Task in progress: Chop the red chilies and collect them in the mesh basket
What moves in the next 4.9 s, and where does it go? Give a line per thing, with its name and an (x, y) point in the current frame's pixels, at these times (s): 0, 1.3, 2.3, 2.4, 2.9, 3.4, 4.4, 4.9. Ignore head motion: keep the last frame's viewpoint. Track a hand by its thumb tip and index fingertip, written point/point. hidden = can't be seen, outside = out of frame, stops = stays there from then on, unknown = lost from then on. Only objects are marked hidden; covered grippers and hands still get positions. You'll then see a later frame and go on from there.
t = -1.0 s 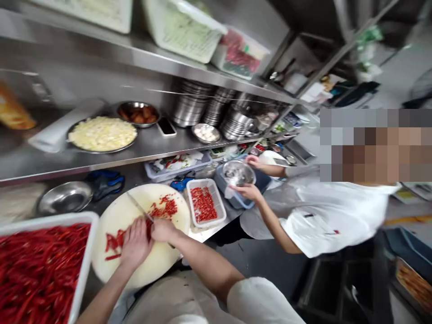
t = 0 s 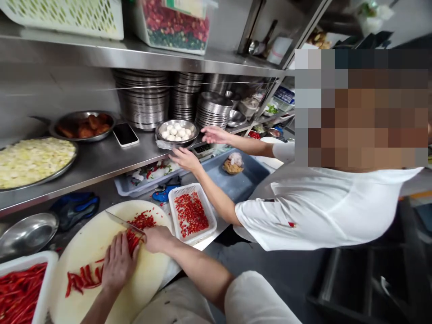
steel cleaver: (126, 224) (132, 221) (124, 223) (121, 224) (127, 229) (121, 225) (117, 226) (129, 240)
bunch of red chilies: (131, 242) (133, 245) (130, 246) (130, 249) (130, 254) (129, 251) (124, 259) (128, 261)
left hand: (136, 249)/(123, 233) (137, 255)/(129, 238) (135, 252)/(135, 250) (135, 254)/(135, 250) (133, 257)/(133, 253) (131, 261)/(133, 257) (123, 245)/(126, 242) (129, 266)/(130, 260)
right hand: (142, 244)/(145, 239) (145, 235)/(146, 237) (139, 240)/(145, 240) (138, 239)/(143, 240) (137, 242)/(144, 242) (135, 244)/(143, 244) (130, 242)/(138, 240) (141, 258)/(148, 259)

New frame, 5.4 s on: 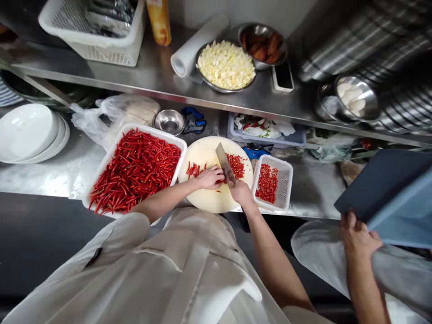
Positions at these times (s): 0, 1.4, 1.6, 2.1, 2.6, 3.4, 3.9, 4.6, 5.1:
steel cleaver: (225, 164) (229, 161) (227, 161) (222, 159) (220, 157) (218, 155) (223, 156) (249, 167) (242, 164)
left hand: (220, 185)/(222, 183) (224, 182)/(225, 167) (223, 182)/(224, 168) (222, 181)/(222, 179) (220, 183)/(221, 180) (216, 184)/(219, 183) (211, 179)/(214, 179) (220, 184)/(221, 182) (222, 186)/(220, 182)
right hand: (228, 179)/(230, 183) (234, 178)/(233, 179) (233, 179)/(232, 178) (230, 175)/(230, 177) (226, 174)/(227, 177) (223, 175)/(224, 178) (228, 172)/(225, 178) (248, 187)/(242, 190) (244, 185)/(241, 188)

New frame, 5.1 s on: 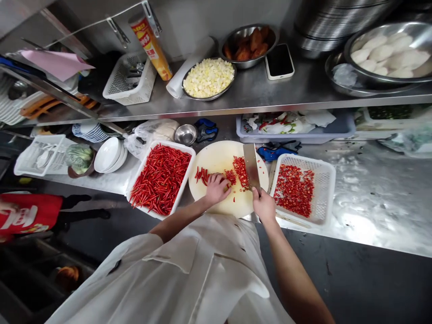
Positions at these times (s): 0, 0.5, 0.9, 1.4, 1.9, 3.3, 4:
steel cleaver: (252, 167) (229, 176) (227, 176) (238, 170) (238, 168) (226, 160) (224, 159)
bunch of red chilies: (202, 176) (215, 181) (218, 182) (223, 176) (227, 179) stops
left hand: (229, 189)/(227, 186) (217, 185)/(213, 174) (220, 191)/(216, 172) (224, 182)/(223, 169) (229, 188)/(229, 171) (227, 188)/(230, 184) (225, 188)/(228, 184)
right hand: (253, 189)/(253, 193) (236, 194)/(235, 199) (235, 193)/(237, 198) (245, 187)/(247, 191) (245, 187)/(246, 189) (232, 175)/(236, 178) (230, 178)/(235, 180)

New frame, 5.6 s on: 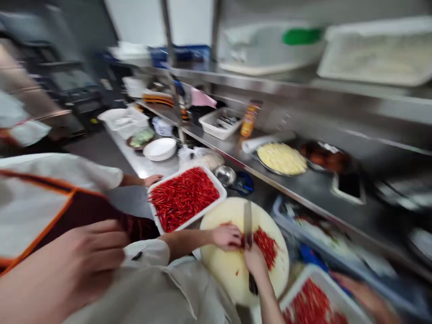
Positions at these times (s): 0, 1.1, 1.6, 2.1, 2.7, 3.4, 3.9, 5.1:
steel cleaver: (248, 224) (253, 227) (255, 232) (256, 237) (253, 226) (249, 219) stops
left hand: (242, 240)/(235, 242) (242, 246)/(243, 226) (247, 251)/(257, 239) (245, 248)/(254, 241) (242, 246)/(243, 243) (242, 245)/(244, 243) (242, 248)/(244, 247) (234, 248)/(236, 248)
right hand: (247, 241)/(241, 243) (259, 253)/(257, 257) unknown

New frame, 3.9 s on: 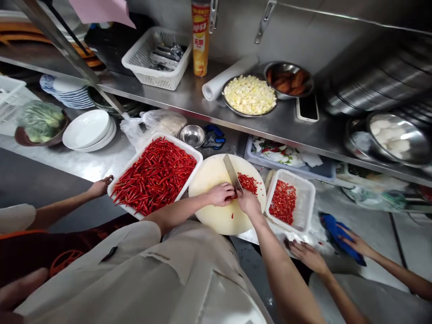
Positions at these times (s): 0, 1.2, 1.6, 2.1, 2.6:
steel cleaver: (232, 173) (231, 174) (226, 174) (224, 177) (221, 176)
bunch of red chilies: (231, 195) (226, 196) (221, 200) stops
left hand: (232, 201)/(233, 199) (226, 204)/(227, 203) (223, 205)/(225, 203) (221, 206)/(223, 204) (219, 206)/(220, 205)
right hand: (238, 193)/(239, 195) (234, 197)/(235, 200) (231, 196)/(231, 200) (228, 197)/(228, 201) (226, 197)/(225, 201)

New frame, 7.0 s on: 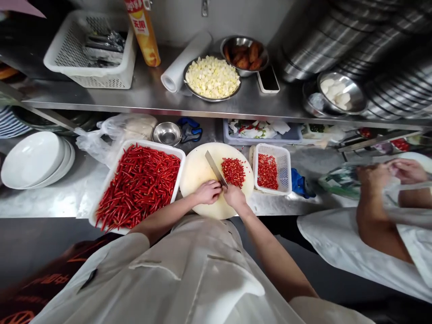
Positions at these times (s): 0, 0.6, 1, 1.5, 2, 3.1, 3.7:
steel cleaver: (215, 168) (212, 169) (208, 171) (244, 167) hidden (224, 173) (214, 167)
left hand: (218, 196)/(220, 195) (216, 197)/(217, 197) (215, 199)/(217, 199) (227, 197)/(227, 193) (220, 202)/(220, 198) (224, 188)/(225, 186) (219, 191)/(220, 189)
right hand: (225, 187)/(227, 190) (222, 188)/(224, 191) (219, 188)/(220, 191) (247, 184)/(243, 190) unknown

